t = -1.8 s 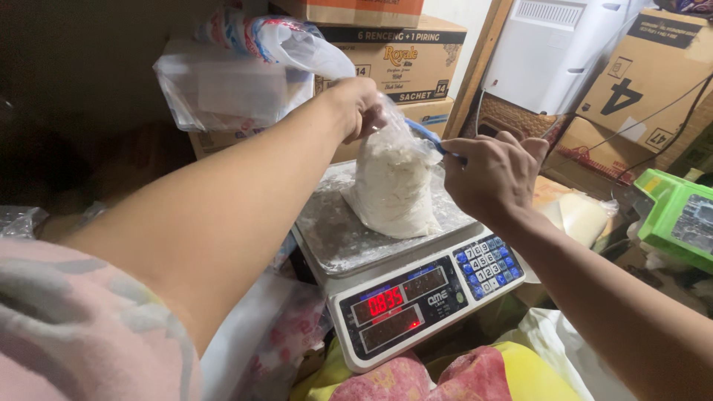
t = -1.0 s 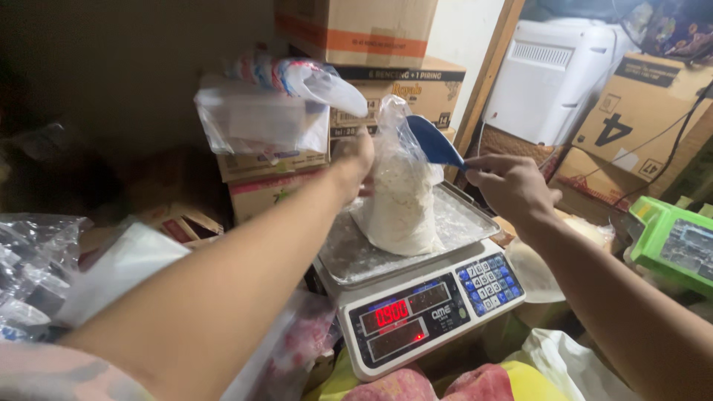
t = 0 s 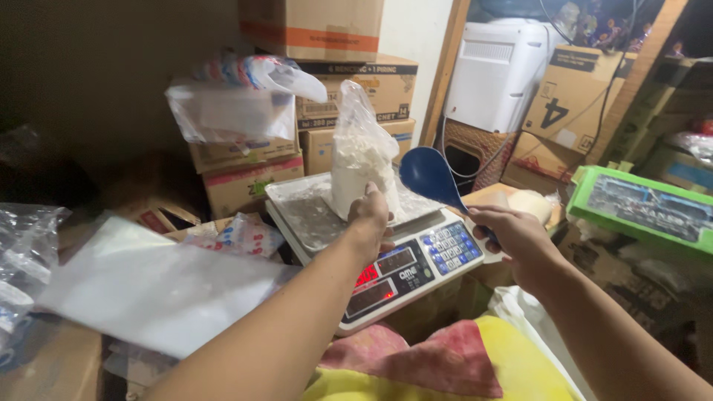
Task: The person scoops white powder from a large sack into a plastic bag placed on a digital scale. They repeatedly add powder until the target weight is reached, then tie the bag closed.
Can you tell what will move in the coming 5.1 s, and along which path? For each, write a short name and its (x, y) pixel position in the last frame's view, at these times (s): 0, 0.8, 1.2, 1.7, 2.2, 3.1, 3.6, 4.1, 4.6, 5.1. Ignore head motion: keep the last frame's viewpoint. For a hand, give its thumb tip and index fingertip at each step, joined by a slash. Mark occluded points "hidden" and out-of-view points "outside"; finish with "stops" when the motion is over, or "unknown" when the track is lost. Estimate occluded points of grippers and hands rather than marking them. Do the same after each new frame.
blue plastic scoop: (433, 179) (570, 314) outside outside outside hidden hidden hidden (611, 369) (601, 306)
left hand: (371, 182)/(389, 209) (500, 242)/(516, 266) (564, 292)/(554, 305) outside outside outside outside outside (553, 286)/(549, 294) (484, 243)/(496, 247)
right hand: (473, 212)/(466, 213) (619, 358)/(610, 360) outside outside outside outside outside outside (677, 378)/(675, 385) (676, 310)/(672, 316)

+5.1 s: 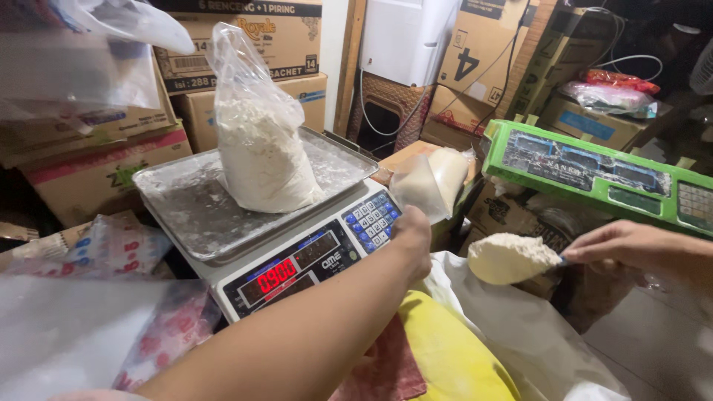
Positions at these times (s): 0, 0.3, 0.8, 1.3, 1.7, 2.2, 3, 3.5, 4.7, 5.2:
clear plastic bag of white powder: (262, 139) (262, 139) (262, 139) (272, 150) (275, 149) (269, 146) (266, 146) (266, 146) (270, 158) (261, 153)
blue plastic scoop: (516, 260) (472, 207) (358, 89) (281, 73) (268, 88) (269, 79) (287, 47) (280, 36) (265, 34) (290, 54)
left hand: (408, 215)/(420, 217) (374, 239)/(378, 215) (299, 142)/(324, 141) (180, 61)/(208, 82) (207, 75)/(260, 86) (196, 71)/(232, 96) (174, 64)/(209, 78) (155, 47)/(179, 71) (242, 112)/(244, 99) (241, 55)/(263, 47)
right hand: (576, 256)/(572, 260) (526, 192)/(528, 204) (417, 55)/(421, 68) (309, 62)/(325, 68) (297, 100)/(285, 111) (312, 91)/(302, 92) (340, 48)/(337, 55) (337, 31)/(331, 37) (314, 28)/(318, 24) (335, 64)/(333, 73)

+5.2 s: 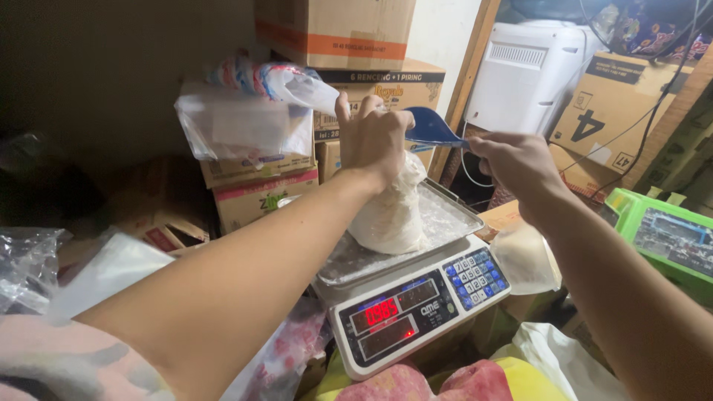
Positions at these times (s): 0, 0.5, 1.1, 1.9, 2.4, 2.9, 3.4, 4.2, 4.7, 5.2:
blue plastic scoop: (432, 128) (481, 173) (480, 175) (524, 243) (585, 307) outside outside outside outside outside
left hand: (396, 129)/(413, 123) (402, 163)/(401, 162) (396, 117)/(395, 127) (457, 146)/(464, 135) (508, 214)/(516, 197) (558, 297)/(562, 282) outside outside outside (573, 390)/(565, 389)
right hand: (472, 139)/(466, 145) (534, 192)/(524, 203) (529, 193)/(519, 197) (581, 264)/(564, 270) (659, 343)/(641, 343) outside outside outside outside outside

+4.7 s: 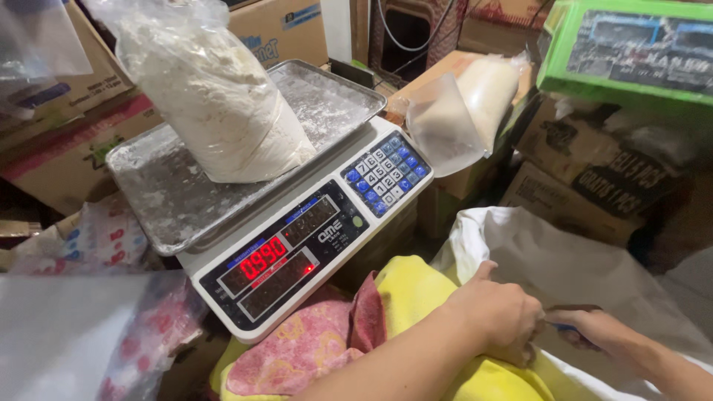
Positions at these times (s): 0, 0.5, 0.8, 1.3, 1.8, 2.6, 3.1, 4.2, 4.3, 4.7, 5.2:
clear plastic bag of white powder: (217, 102) (217, 102) (217, 102) (217, 102) (233, 94) (216, 88) (206, 97) (206, 97) (206, 97) (206, 97) (200, 110)
blue plastic scoop: (565, 326) (572, 261) (525, 205) outside outside (265, 36) (382, 178) outside outside (20, 271) (55, 277)
left hand: (526, 363)/(527, 343) (489, 286)/(484, 283) (393, 243)/(411, 216) (177, 135)/(177, 94) (146, 84)/(119, 45) (160, 85)/(110, 41) (331, 140)/(293, 99) outside outside (41, 305)/outside outside/(35, 22)
right hand: (548, 317)/(556, 334) (641, 289)/(631, 304) (609, 228)/(598, 249) outside outside (342, 105)/(339, 98) (457, 216)/(447, 227) (106, 313)/(117, 321) (94, 299)/(102, 301) (110, 313)/(119, 271) outside

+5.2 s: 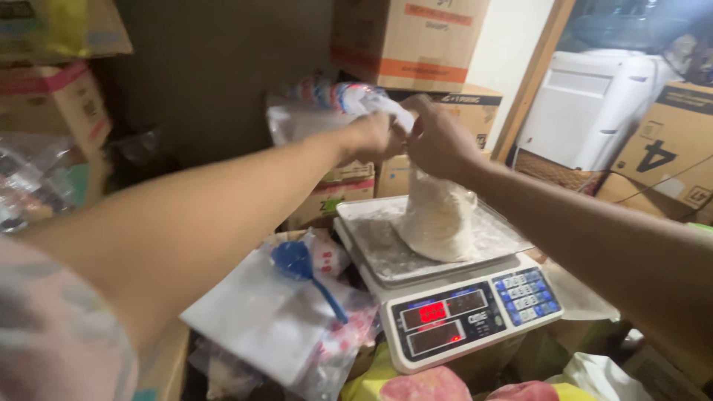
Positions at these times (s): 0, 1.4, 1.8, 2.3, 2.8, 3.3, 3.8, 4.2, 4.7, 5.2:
clear plastic bag of white powder: (439, 206) (444, 170) (442, 186) (443, 194) (443, 199) (433, 245) (429, 342) (427, 357) (429, 360) (453, 364)
left hand: (401, 134)/(401, 145) (419, 53)/(423, 55) (414, 83)/(413, 92) (453, 139)/(412, 121) (464, 110)/(469, 95) (474, 120)/(477, 129) (477, 288)/(454, 280) (464, 275)/(467, 309) (476, 236)/(472, 271) (496, 246)/(481, 285)
right hand: (407, 134)/(410, 108) (513, 73)/(508, 74) (531, 90)/(521, 74) (469, 172)/(467, 160) (467, 134)/(449, 135) (497, 115)/(469, 123) (473, 208)/(470, 205) (472, 172)/(462, 182) (474, 316)/(445, 289) (481, 256)/(482, 276)

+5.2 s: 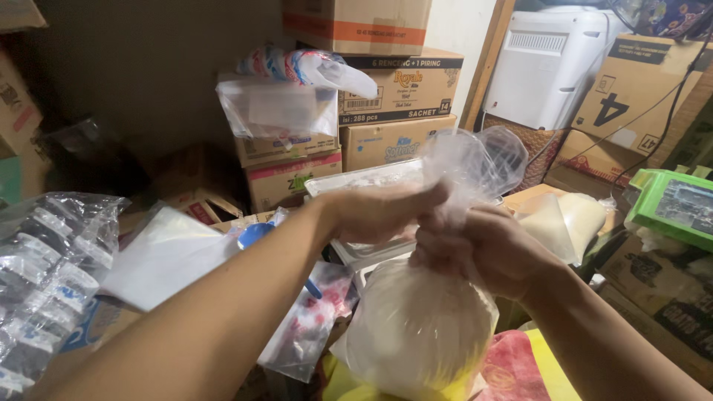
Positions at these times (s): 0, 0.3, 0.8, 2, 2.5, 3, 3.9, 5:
clear plastic bag of white powder: (421, 317) (429, 317) (425, 331) (456, 214) (642, 146) (648, 136) (428, 325) (393, 331)
left hand: (454, 197)/(446, 240) (463, 259)/(475, 264) (472, 247)/(470, 272) (522, 127)/(506, 137) (523, 48)/(516, 51) (493, 69)/(491, 70) (444, 266)/(453, 254) (420, 247)/(421, 242)
right hand: (439, 208)/(442, 227) (441, 169)/(443, 174) (459, 148)/(451, 148) (581, 149)/(551, 172) (577, 119)/(534, 104) (519, 86)/(515, 78) (471, 254)/(461, 260) (427, 256)/(422, 244)

